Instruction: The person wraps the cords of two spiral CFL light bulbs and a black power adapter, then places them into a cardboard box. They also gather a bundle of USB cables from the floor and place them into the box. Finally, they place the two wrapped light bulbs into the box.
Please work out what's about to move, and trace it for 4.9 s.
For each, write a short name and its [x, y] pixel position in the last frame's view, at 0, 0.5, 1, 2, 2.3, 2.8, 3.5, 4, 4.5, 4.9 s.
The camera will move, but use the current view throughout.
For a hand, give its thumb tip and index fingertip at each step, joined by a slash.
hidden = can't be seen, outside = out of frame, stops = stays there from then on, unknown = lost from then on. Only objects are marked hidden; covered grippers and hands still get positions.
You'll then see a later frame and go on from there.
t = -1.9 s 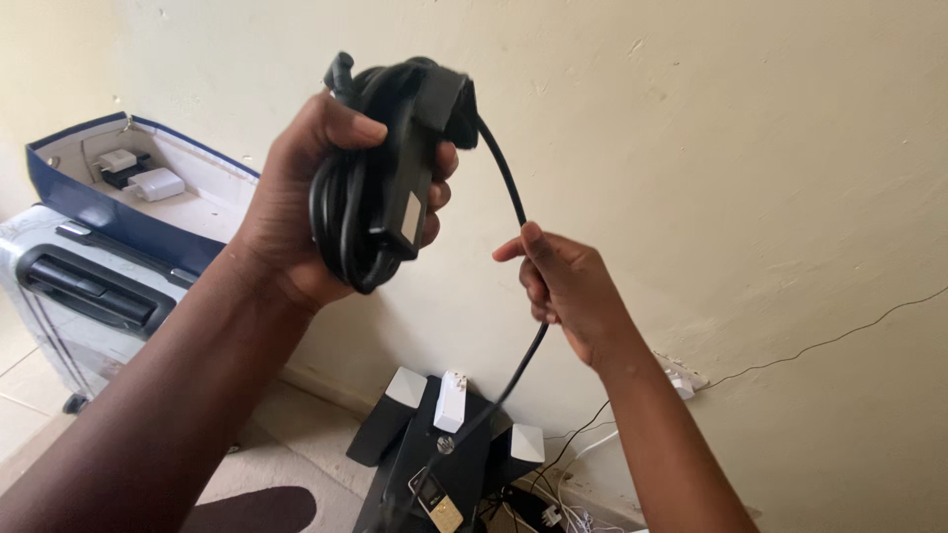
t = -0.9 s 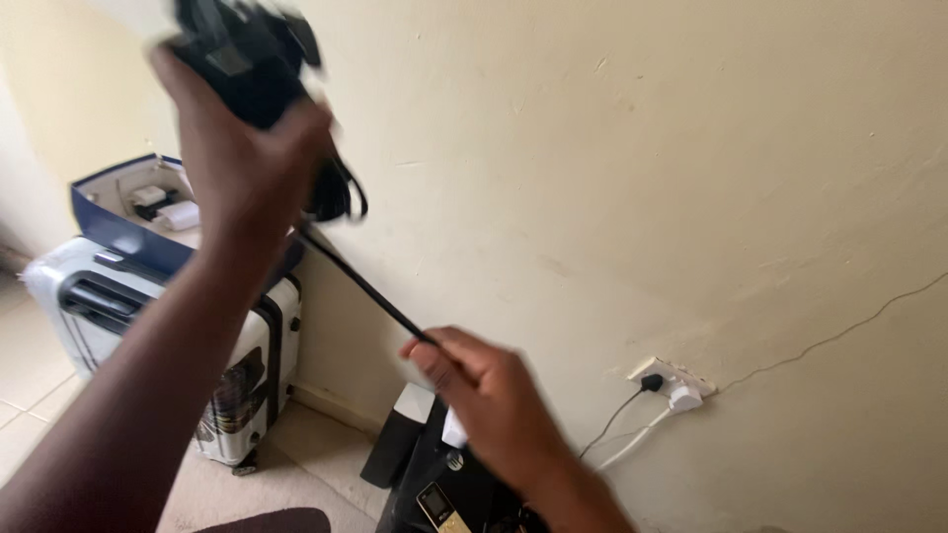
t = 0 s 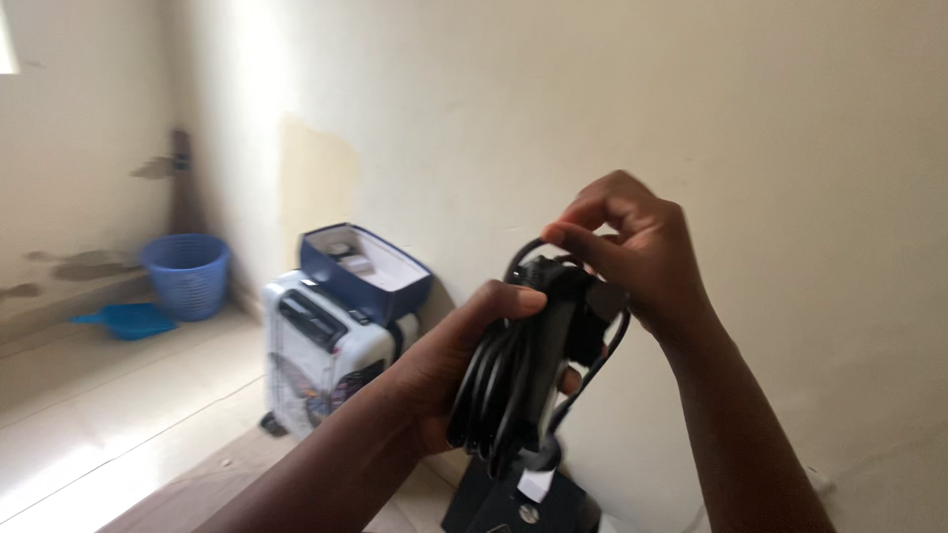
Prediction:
black power adapter with cord: [530, 363] [247, 229] outside outside outside outside outside outside outside outside
left hand: [531, 285]/[578, 333] [176, 157]/[273, 188] outside outside outside outside outside outside outside outside
right hand: [551, 229]/[571, 226] [340, 192]/[323, 227] outside outside outside outside outside outside outside [97, 0]/[95, 13]

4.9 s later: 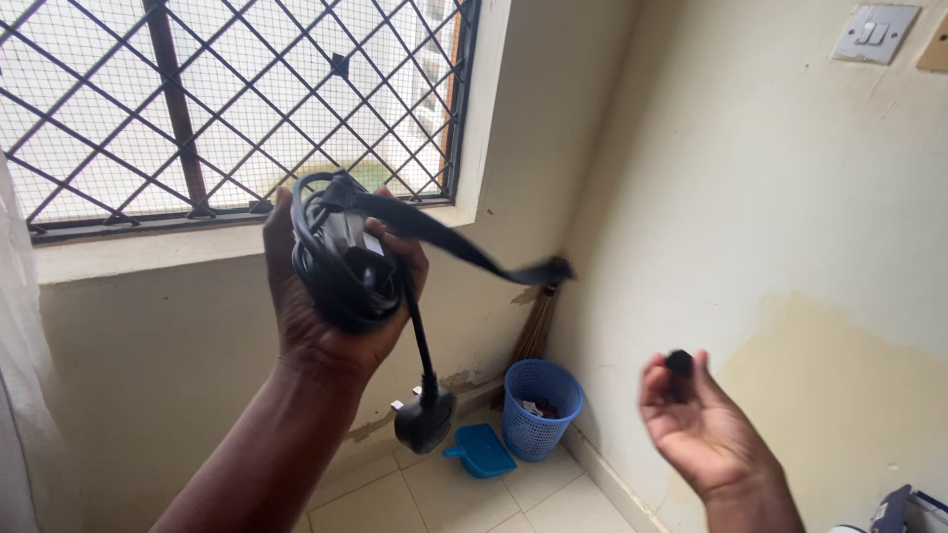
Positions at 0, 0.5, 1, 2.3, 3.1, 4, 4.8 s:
black power adapter with cord: [348, 255] [406, 295] [436, 322] [432, 278] [456, 361] [476, 335] [449, 331]
left hand: [277, 191]/[358, 188] [371, 213]/[427, 226] [426, 260]/[456, 265] [422, 213]/[427, 213] [437, 294]/[498, 302] [447, 265]/[496, 282] [402, 259]/[486, 280]
right hand: [703, 350]/[678, 357] [538, 267]/[521, 265] [457, 281]/[450, 277] [519, 351]/[529, 319] [411, 326]/[459, 320] [498, 278]/[509, 306] [515, 307]/[525, 292]

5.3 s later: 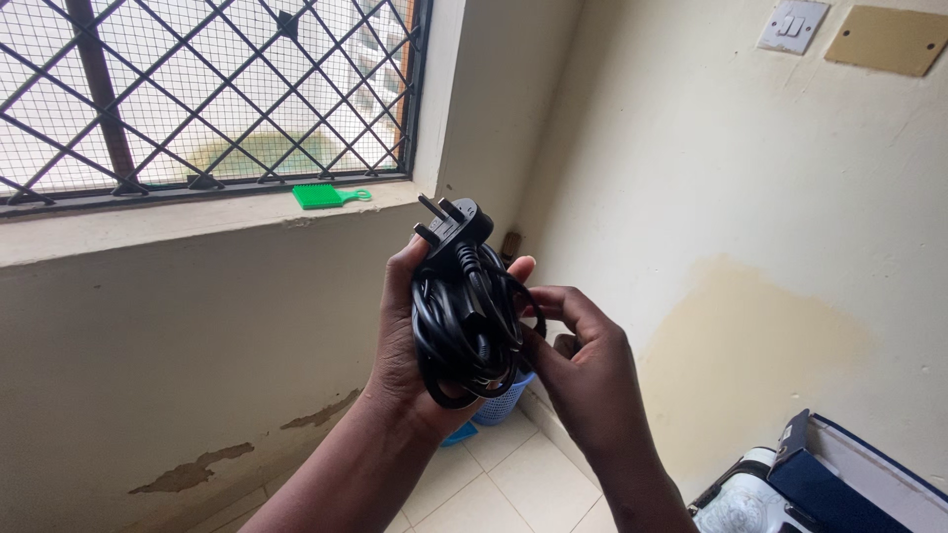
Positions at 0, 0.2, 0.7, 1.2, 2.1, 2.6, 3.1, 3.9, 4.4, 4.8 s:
black power adapter with cord: [467, 314] [472, 313] [449, 323] [423, 259] [513, 228] [701, 163] [652, 194] [577, 251] [508, 341] [504, 364]
left hand: [416, 238]/[492, 256] [424, 238]/[488, 257] [393, 246]/[489, 259] [369, 168]/[464, 197] [530, 158]/[556, 173] [719, 33]/[707, 66] [684, 168]/[672, 142] [599, 277]/[599, 231] [523, 324]/[518, 296] [520, 349]/[503, 314]
right hand: [512, 330]/[518, 298] [540, 292]/[542, 272] [614, 234]/[598, 258] [551, 391]/[535, 372] [614, 329]/[617, 337] [599, 302]/[570, 312] [589, 292]/[534, 309] [645, 278]/[689, 286] [589, 351]/[550, 371] [544, 377]/[534, 378]

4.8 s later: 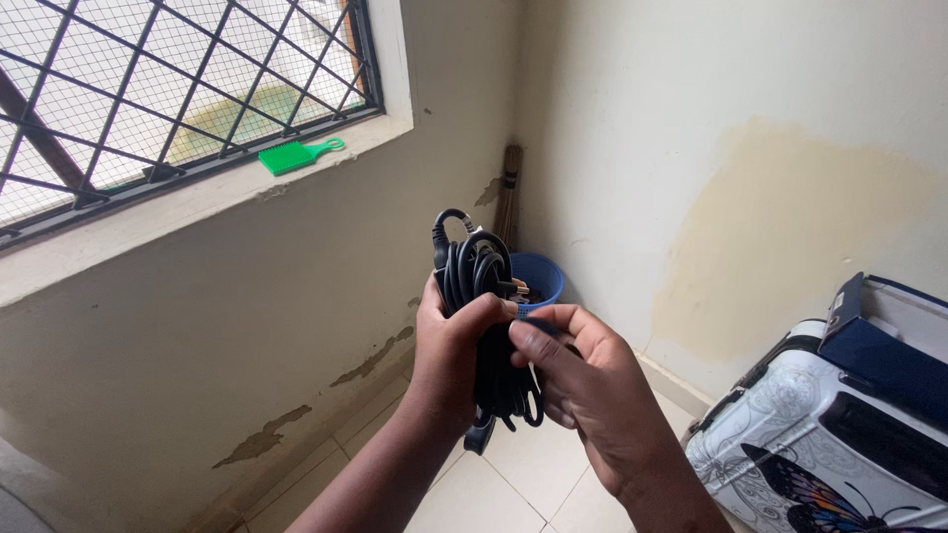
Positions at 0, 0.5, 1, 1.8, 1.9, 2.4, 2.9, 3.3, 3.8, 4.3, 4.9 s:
black power adapter with cord: [489, 323] [484, 304] [503, 294] [463, 300] [462, 301] [467, 300] [502, 310] [566, 341] [807, 512] outside outside
small black velcro strap piece: hidden hidden hidden [602, 279] [595, 267] [544, 251] [556, 296] hidden hidden hidden hidden
left hand: [501, 305]/[483, 268] [503, 298]/[497, 249] [527, 294]/[523, 236] [455, 258]/[492, 246] [452, 257]/[490, 245] [466, 265]/[487, 234] [496, 288]/[523, 245] [597, 339]/[582, 269] outside/[844, 422] outside outside
right hand: [533, 329]/[524, 331] [541, 317]/[565, 305] [552, 298]/[557, 293] [607, 286]/[628, 242] [590, 274]/[624, 227] [567, 262]/[567, 249] [570, 307]/[577, 284] [637, 342]/[606, 330] outside/[809, 516] outside outside

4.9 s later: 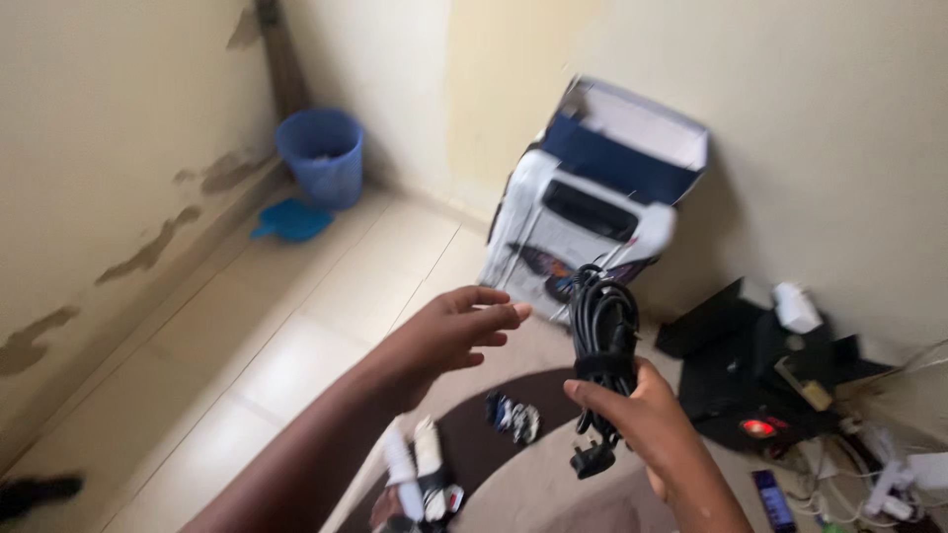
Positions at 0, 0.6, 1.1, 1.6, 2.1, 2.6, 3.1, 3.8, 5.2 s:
black power adapter with cord: [603, 352] [474, 443] [473, 449] [461, 463] [461, 463] [461, 463] hidden hidden hidden
bundle of coiled USB cables: [512, 417] [512, 417] [512, 417] [512, 417] [501, 396] [521, 375] [605, 301] [772, 252] [572, 50]
left hand: [523, 310]/[512, 308] [435, 402]/[428, 420] [452, 414]/[448, 426] [468, 439]/[459, 452] [507, 399]/[486, 390] [516, 398]/[507, 390] [554, 328]/[566, 347] [723, 231]/[713, 236] [522, 82]/[531, 96]
right hand: [571, 388]/[595, 375] [454, 448]/[467, 467] [453, 462]/[466, 459] [491, 466]/[497, 481] [507, 395]/[519, 410] [524, 392]/[521, 397] [605, 321]/[590, 318] [796, 221]/[719, 244] [606, 109]/[601, 118]

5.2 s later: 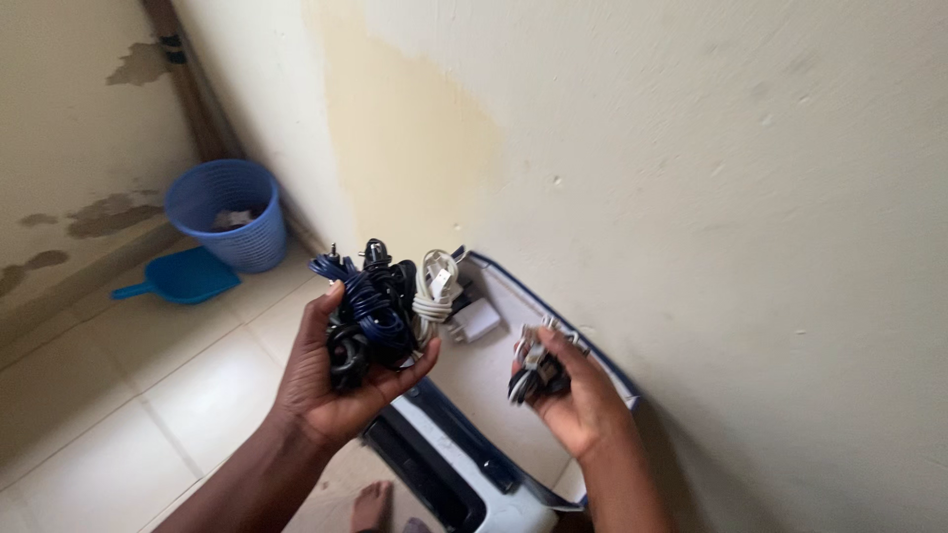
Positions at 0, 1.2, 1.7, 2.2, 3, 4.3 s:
bundle of coiled USB cables: [382, 308] [490, 340] [507, 341] [570, 340] [560, 352] [583, 417]
left hand: [346, 283]/[393, 290] [471, 310]/[495, 325] [493, 309]/[515, 326] [568, 310]/[586, 336] [566, 325]/[567, 345] [617, 391]/[602, 390]
right hand: [548, 333]/[546, 333] [556, 337]/[554, 356] [566, 356]/[566, 371] [636, 358]/[609, 356] [571, 358]/[573, 384] [615, 404]/[620, 391]

